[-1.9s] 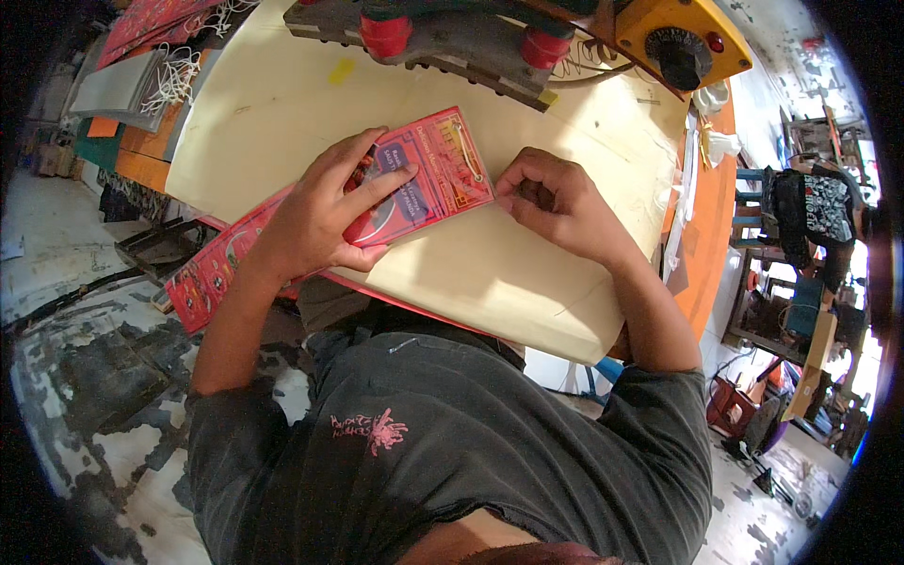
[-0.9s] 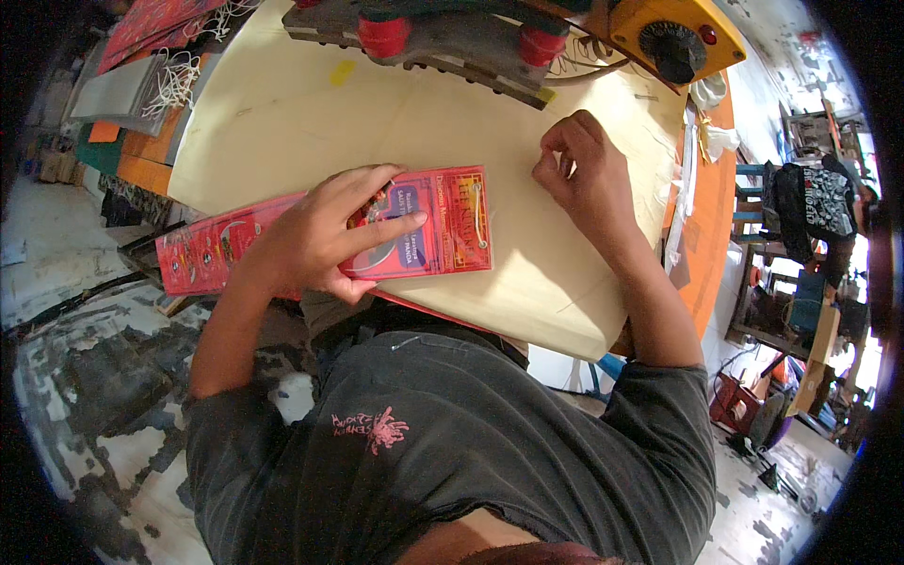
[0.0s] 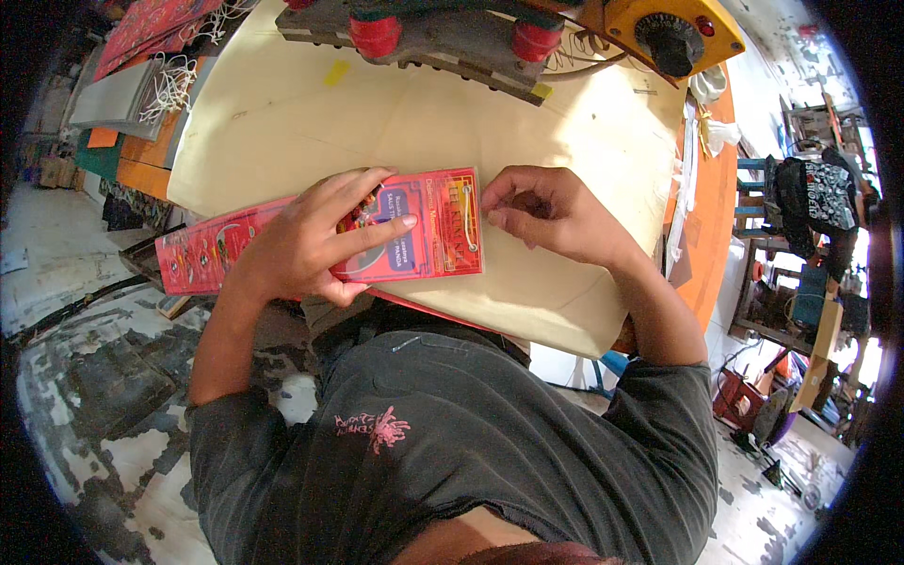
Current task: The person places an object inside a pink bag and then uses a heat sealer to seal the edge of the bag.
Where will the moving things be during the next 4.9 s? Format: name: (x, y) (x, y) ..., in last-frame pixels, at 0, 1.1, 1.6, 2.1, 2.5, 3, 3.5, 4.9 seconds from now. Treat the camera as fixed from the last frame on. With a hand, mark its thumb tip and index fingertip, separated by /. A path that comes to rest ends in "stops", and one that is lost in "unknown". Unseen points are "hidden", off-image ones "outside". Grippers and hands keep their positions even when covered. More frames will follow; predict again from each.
long pink printed plastic bag: (336, 234) (337, 239) (340, 223) (347, 232) (357, 228) (374, 202) (368, 204) (294, 256)
left hand: (353, 284)/(407, 220) (358, 287)/(414, 226) (359, 273)/(411, 207) (354, 291)/(407, 219) (365, 284)/(423, 219) (368, 277)/(379, 151) (275, 250)/(244, 204) (231, 207)/(203, 212)
right hand: (499, 218)/(491, 211) (521, 177)/(528, 170) (487, 215)/(486, 222) (496, 229)/(492, 220) (505, 251)/(471, 234) (537, 165)/(513, 169) (551, 152)/(531, 160) (505, 254)/(465, 220)

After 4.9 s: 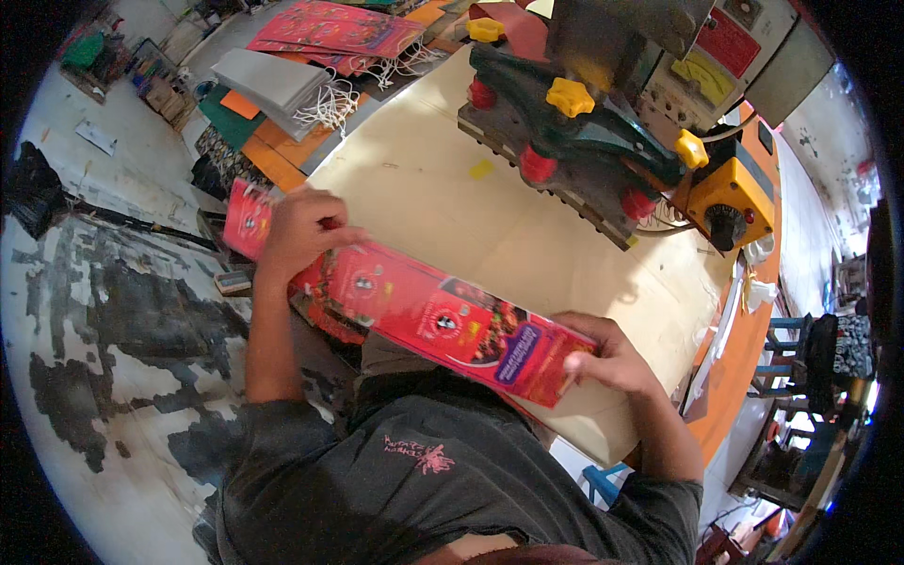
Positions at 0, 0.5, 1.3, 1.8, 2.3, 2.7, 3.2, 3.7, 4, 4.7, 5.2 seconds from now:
long pink printed plastic bag: (403, 299) (451, 210) (298, 54) (342, 28) stops
long pink printed plastic bag: (268, 82) (268, 82) (268, 82) (268, 82) (268, 82) (268, 82) (264, 69) (284, 81) (265, 84) (281, 87) (359, 223)
left hand: (361, 236)/(333, 225) (309, 235)/(320, 233) (294, 76)/(282, 51) (290, 21)/(285, 23) (311, 88)/(289, 82) (305, 85)/(287, 81) (293, 81)/(285, 85) (281, 132)/(278, 113) (248, 136)/(245, 117) (405, 159)/(384, 110) (450, 166)/(434, 113)
right hand: (574, 354)/(547, 323) (590, 324)/(566, 307) (557, 362)/(534, 299) (552, 370)/(527, 322) (550, 368)/(529, 334) stops

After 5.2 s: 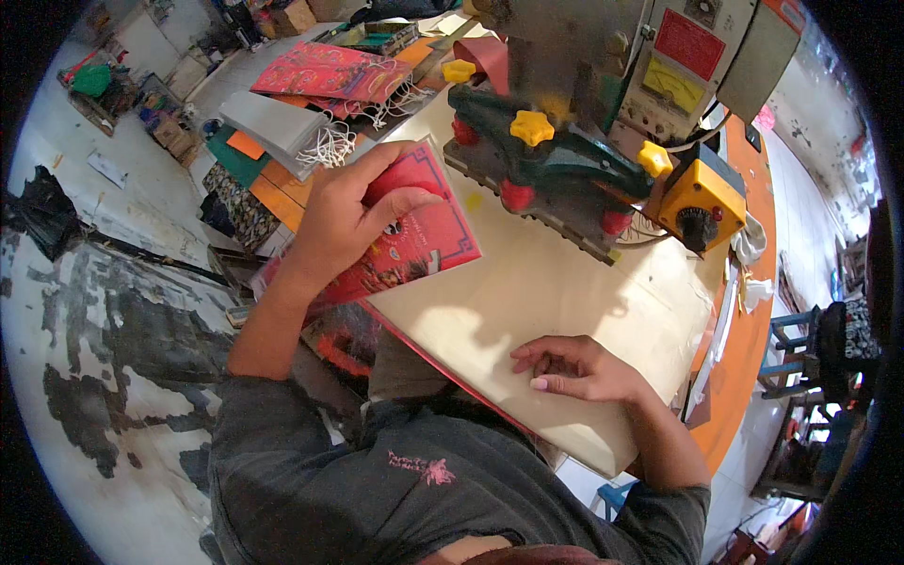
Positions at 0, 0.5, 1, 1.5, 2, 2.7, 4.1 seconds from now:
long pink printed plastic bag: (356, 254) (429, 318) (426, 325) (430, 329) (446, 327) (451, 336) (447, 341)
left hand: (430, 199)/(415, 152) (482, 244)/(480, 205) (488, 287)/(511, 251) (502, 277)/(511, 234) (518, 257)/(513, 218) (527, 257)/(517, 218) (530, 256)/(523, 219)

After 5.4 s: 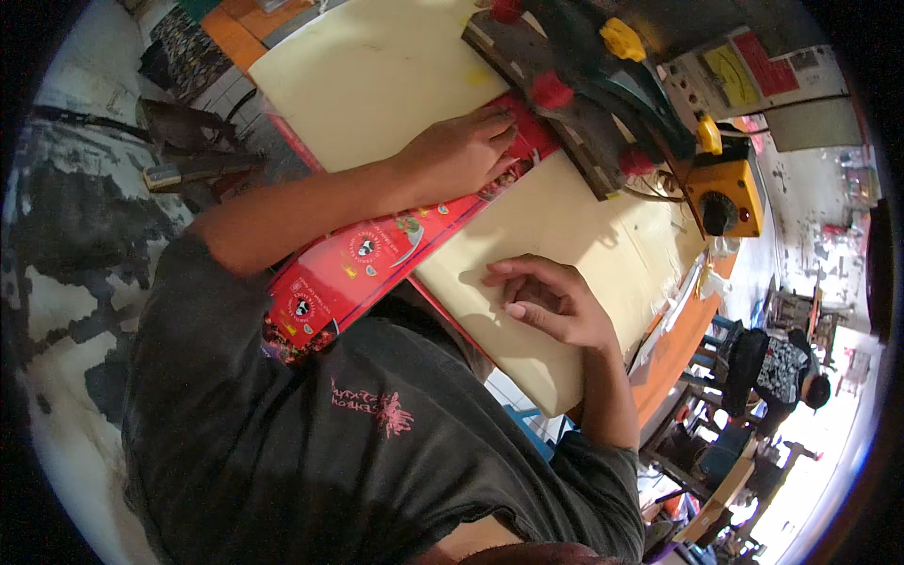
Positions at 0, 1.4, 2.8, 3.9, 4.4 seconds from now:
left hand: (508, 166)/(508, 138) (468, 204)/(485, 174) (469, 205)/(485, 175) (491, 175)/(513, 134) (488, 163)/(505, 118)

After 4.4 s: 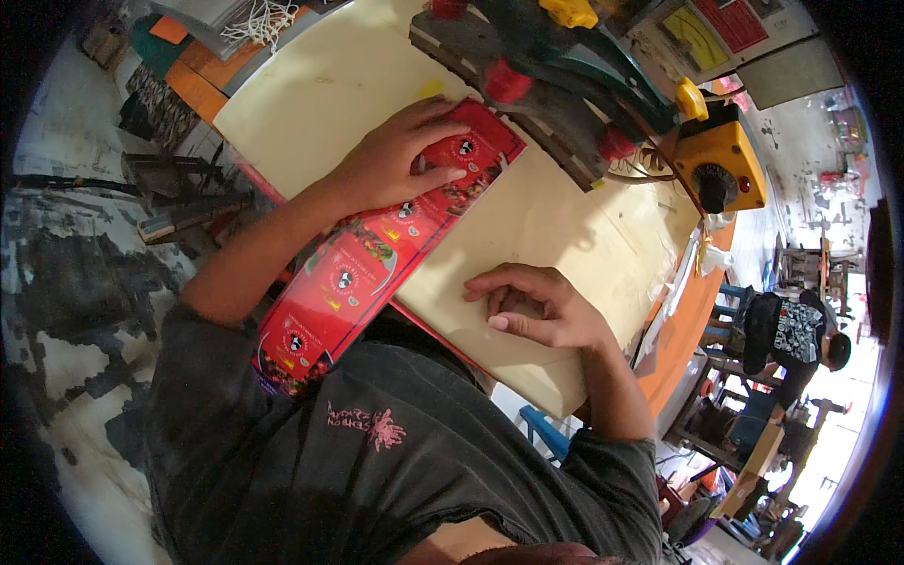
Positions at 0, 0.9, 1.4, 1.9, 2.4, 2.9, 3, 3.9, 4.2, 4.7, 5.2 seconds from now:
long pink printed plastic bag: (381, 240) (426, 251) (440, 259) (446, 257) (449, 256) (449, 256) (450, 256) (444, 255) (442, 258) (430, 263) (406, 280)
left hand: (456, 175)/(467, 126) (483, 215)/(497, 165) (478, 224)/(504, 180) (480, 225)/(503, 181) (480, 224)/(506, 179) (481, 224)/(507, 180) (481, 224)/(507, 180) (479, 223)/(504, 184) (477, 229)/(503, 188) (476, 240)/(508, 199) (457, 271)/(502, 246)
right hand: (496, 325)/(477, 287) (560, 220)/(561, 219) (557, 231)/(551, 233) (559, 245)/(551, 238) (563, 252)/(554, 243) (564, 260)/(557, 253) (565, 261)/(558, 254) (567, 249)/(574, 242) (575, 238)/(582, 229) (598, 217)/(609, 215) (641, 208)/(644, 211)

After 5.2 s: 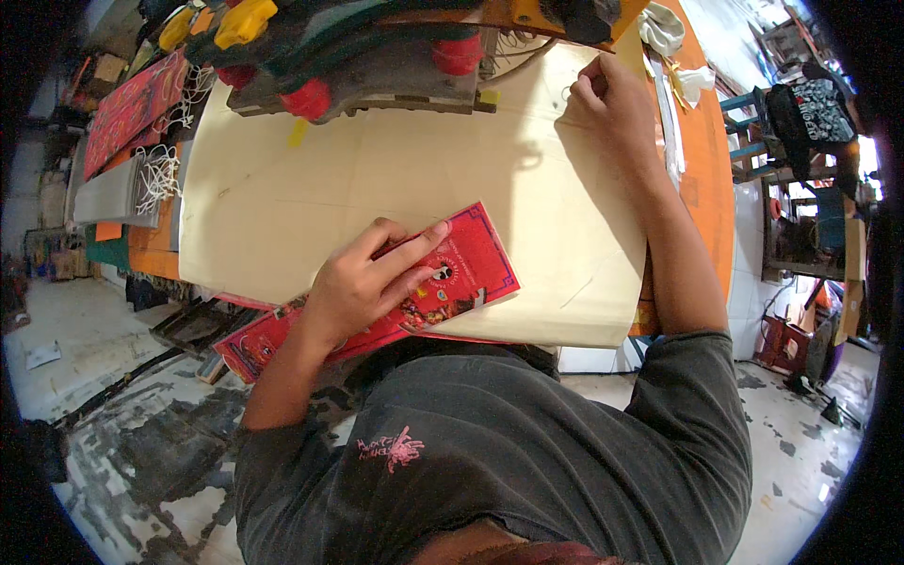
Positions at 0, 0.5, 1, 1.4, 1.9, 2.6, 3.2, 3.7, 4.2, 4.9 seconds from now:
long pink printed plastic bag: (379, 311) (373, 303) (370, 306) (365, 282) (364, 276) (384, 268) (380, 292) (345, 284) (283, 191) (178, 275)
left hand: (424, 270)/(444, 225) (412, 257)/(426, 213) (414, 255)/(426, 212) (361, 243)/(361, 202) (369, 234)/(373, 190) (381, 220)/(385, 168) (406, 255)/(433, 209) (288, 252)/(276, 220) (155, 316)/(160, 302) (130, 279)/(132, 252)
right hand: (578, 84)/(585, 84) (564, 91)/(563, 96) (529, 124)/(538, 72) (511, 301)/(479, 210) (487, 255)/(458, 207) (524, 170)/(479, 236) (476, 266)/(471, 267) (482, 240)/(477, 253) (501, 226)/(477, 192) (490, 300)/(440, 267)

